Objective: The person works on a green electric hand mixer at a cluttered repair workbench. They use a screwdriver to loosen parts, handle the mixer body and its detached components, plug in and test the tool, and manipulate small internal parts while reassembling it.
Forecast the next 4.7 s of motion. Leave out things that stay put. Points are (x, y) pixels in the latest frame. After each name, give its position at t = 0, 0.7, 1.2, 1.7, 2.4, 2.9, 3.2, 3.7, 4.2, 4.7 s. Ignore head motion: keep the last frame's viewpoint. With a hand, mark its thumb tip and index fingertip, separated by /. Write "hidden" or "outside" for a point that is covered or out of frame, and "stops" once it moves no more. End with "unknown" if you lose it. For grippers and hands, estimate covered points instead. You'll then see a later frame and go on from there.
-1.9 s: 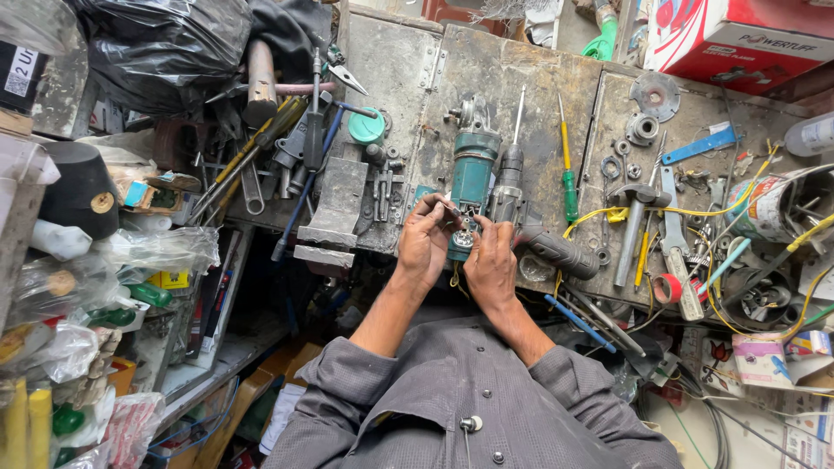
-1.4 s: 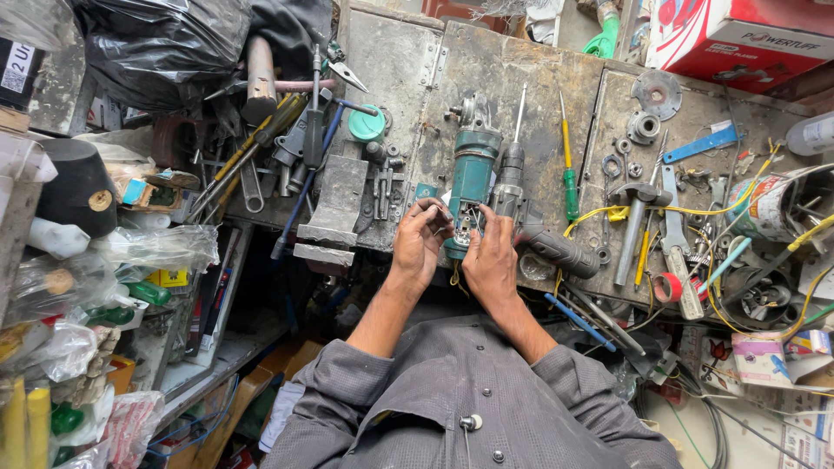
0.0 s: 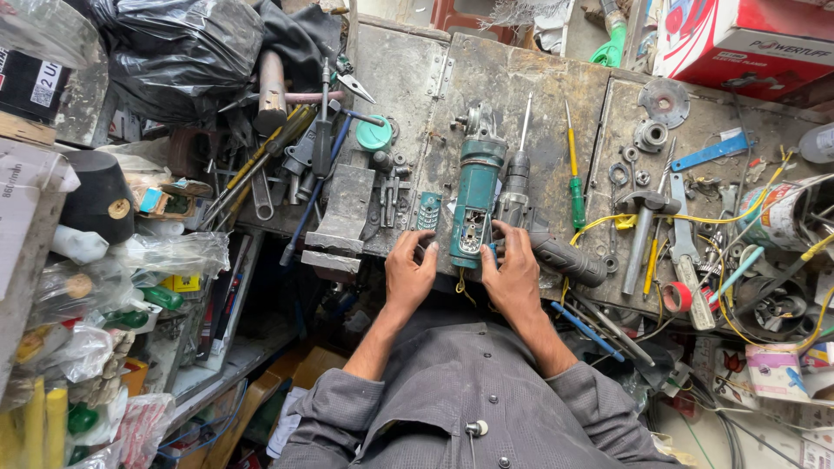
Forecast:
teal vented plastic cover: (427, 210) (427, 210) (439, 215) (451, 219) (634, 329) outside outside outside outside outside
left hand: (435, 245)/(433, 232) (471, 237)/(464, 209) (436, 234)/(429, 193) (446, 211)/(438, 194) (617, 293)/(623, 295) (580, 440)/(578, 446) outside outside outside outside
right hand: (484, 248)/(495, 221) (486, 234)/(497, 212) (496, 241)/(506, 220) (559, 281)/(567, 267) (583, 377)/(593, 369) outside/(452, 465) outside outside outside outside

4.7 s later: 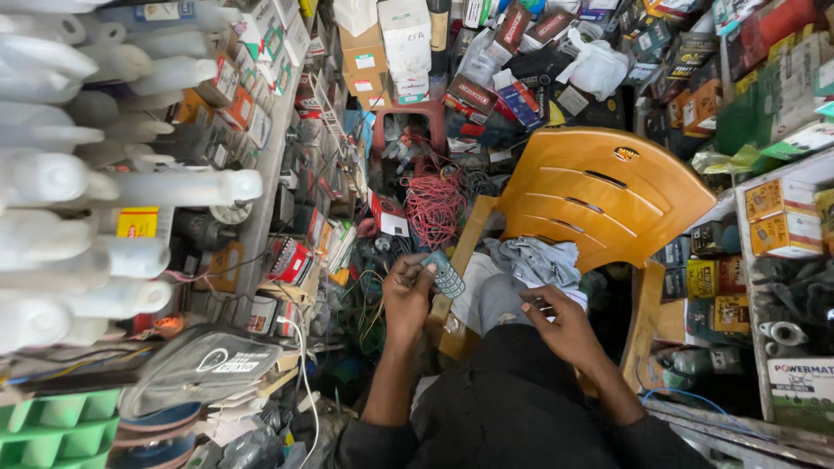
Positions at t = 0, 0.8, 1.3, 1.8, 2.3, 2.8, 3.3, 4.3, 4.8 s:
teal vented plastic cover: (444, 275) (497, 114) (479, 99) (423, 121) (319, 357) outside outside outside outside
left hand: (433, 265)/(431, 258) (485, 112)/(483, 109) (469, 100)/(466, 99) (414, 131)/(406, 126) (310, 372)/(298, 367) outside outside outside outside
right hand: (527, 309)/(525, 297) (578, 96)/(575, 92) (542, 99)/(539, 98) (497, 103)/(491, 99) (436, 257)/(423, 251) (365, 306)/(351, 300) (272, 381)/(267, 374) (232, 379)/(227, 370) (218, 363)/(227, 366)

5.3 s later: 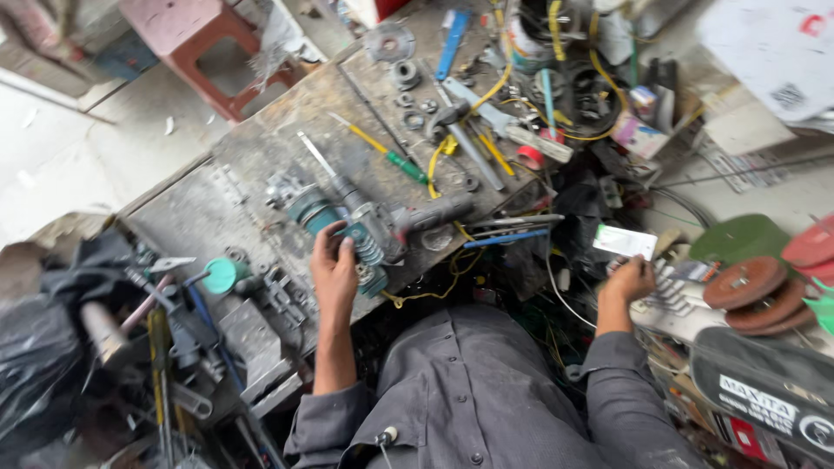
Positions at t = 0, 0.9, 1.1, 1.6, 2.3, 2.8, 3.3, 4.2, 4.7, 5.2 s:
teal vented plastic cover: (361, 244) (344, 256) (345, 259) stops
white carbon brush packet: (624, 242) (398, 252) (387, 257) (378, 272) (372, 281) (399, 281) (373, 282) (349, 279) (380, 273) (355, 303)
left hand: (348, 240)/(346, 225) (317, 260)/(314, 247) (323, 273)/(319, 258) (363, 283)/(339, 256) (357, 267)/(369, 241) (391, 274)/(403, 251) (354, 266)/(375, 242) (318, 273)/(338, 241) (400, 281)/(367, 243) (376, 311)/(334, 280)
right hand: (647, 245)/(635, 247) (418, 230)/(415, 244) (403, 236)/(402, 249) (396, 248)/(398, 262) (387, 318)/(372, 291) (406, 321)/(401, 290) (393, 318)/(382, 310) (408, 301)/(410, 281) (417, 262)/(394, 257) (418, 271)/(397, 258)

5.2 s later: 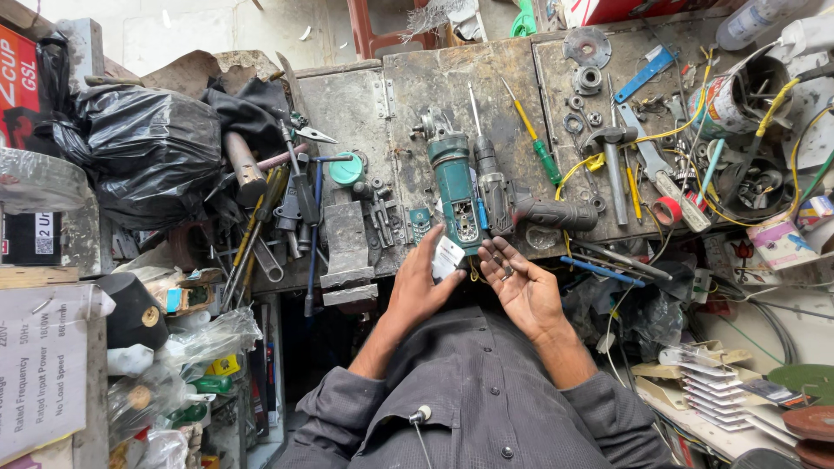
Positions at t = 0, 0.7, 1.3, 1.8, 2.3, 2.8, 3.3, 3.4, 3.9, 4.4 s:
new carbon brush: (502, 264) (478, 257) (452, 257) (485, 251) (517, 247) (473, 229) (459, 232) (458, 231) (446, 220) (447, 228)
left hand: (460, 275)/(438, 228) (482, 269)/(485, 258) (457, 256)/(459, 257) (483, 260)/(486, 238) (521, 248)/(520, 242) (477, 228)/(475, 222) (462, 233)/(461, 227) (461, 233)/(460, 225) (449, 221)/(447, 214) (452, 225)/(450, 218)
right hand: (513, 260)/(495, 240) (494, 265)/(482, 246) (464, 261)/(456, 257) (506, 250)/(496, 254) (530, 239)/(520, 250) (533, 210)/(521, 198) (515, 160)/(510, 150) (515, 159)/(511, 147) (480, 201)/(486, 188) (479, 172)/(481, 157)

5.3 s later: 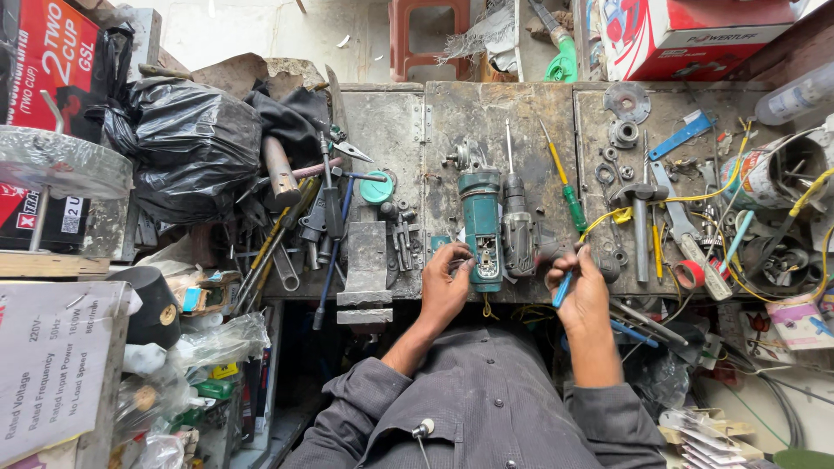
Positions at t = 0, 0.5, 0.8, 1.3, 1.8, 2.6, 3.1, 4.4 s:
small blue screwdriver: (563, 288) (530, 281) (507, 276) (496, 276) (490, 271) (492, 273) (492, 273) (510, 262)
new carbon brush: (459, 262) (464, 275) (459, 263) (464, 247) (481, 242) (482, 246) (483, 248) hidden
left hand: (471, 262)/(469, 259) (480, 278)/(477, 273) (468, 263)/(468, 259) (469, 247)/(469, 241) (476, 242)/(478, 235) (478, 247)/(479, 239) (474, 248)/(480, 238) (476, 255)/(479, 246)
right hand: (583, 245)/(572, 247) (531, 283)/(519, 269) (505, 275)/(509, 274) (491, 275)/(500, 269) (486, 271)/(495, 264) (487, 273)/(496, 266) (488, 273)/(497, 265) (498, 255)/(506, 250)

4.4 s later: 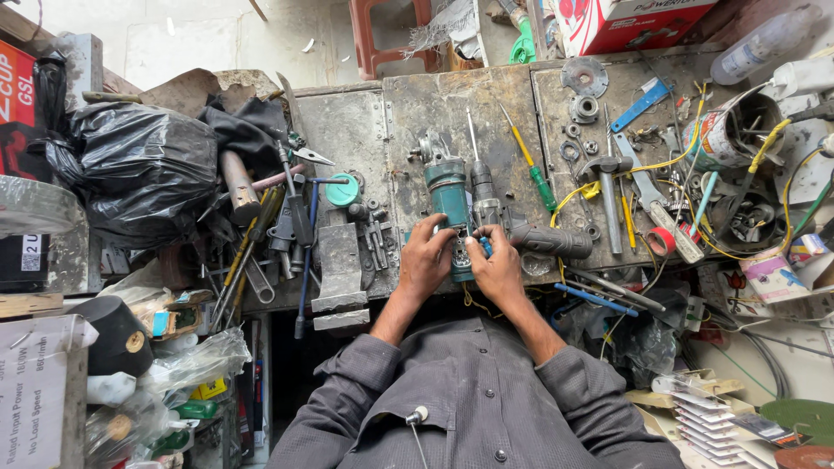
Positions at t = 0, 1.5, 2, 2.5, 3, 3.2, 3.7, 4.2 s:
teal vented plastic cover: (407, 238) (407, 238) (407, 238) (422, 241) (422, 240) (443, 241) (477, 246) (464, 243)
small blue screwdriver: (486, 246) (513, 251) (512, 262) (542, 214) (538, 210) (536, 208) stops
left hand: (451, 243)/(452, 233) (479, 200)/(419, 174) (473, 197)/(424, 174) (437, 261)/(417, 234) (416, 250)/(410, 232) (435, 247)/(433, 237) (459, 262)/(469, 258) (454, 256)/(453, 224)
right hand: (472, 240)/(480, 234) (503, 246)/(503, 243) (495, 255)/(498, 254) (537, 213)/(542, 198) (525, 192)/(534, 187) (511, 205)/(514, 200) (489, 250)/(495, 222) (478, 241)/(472, 222)

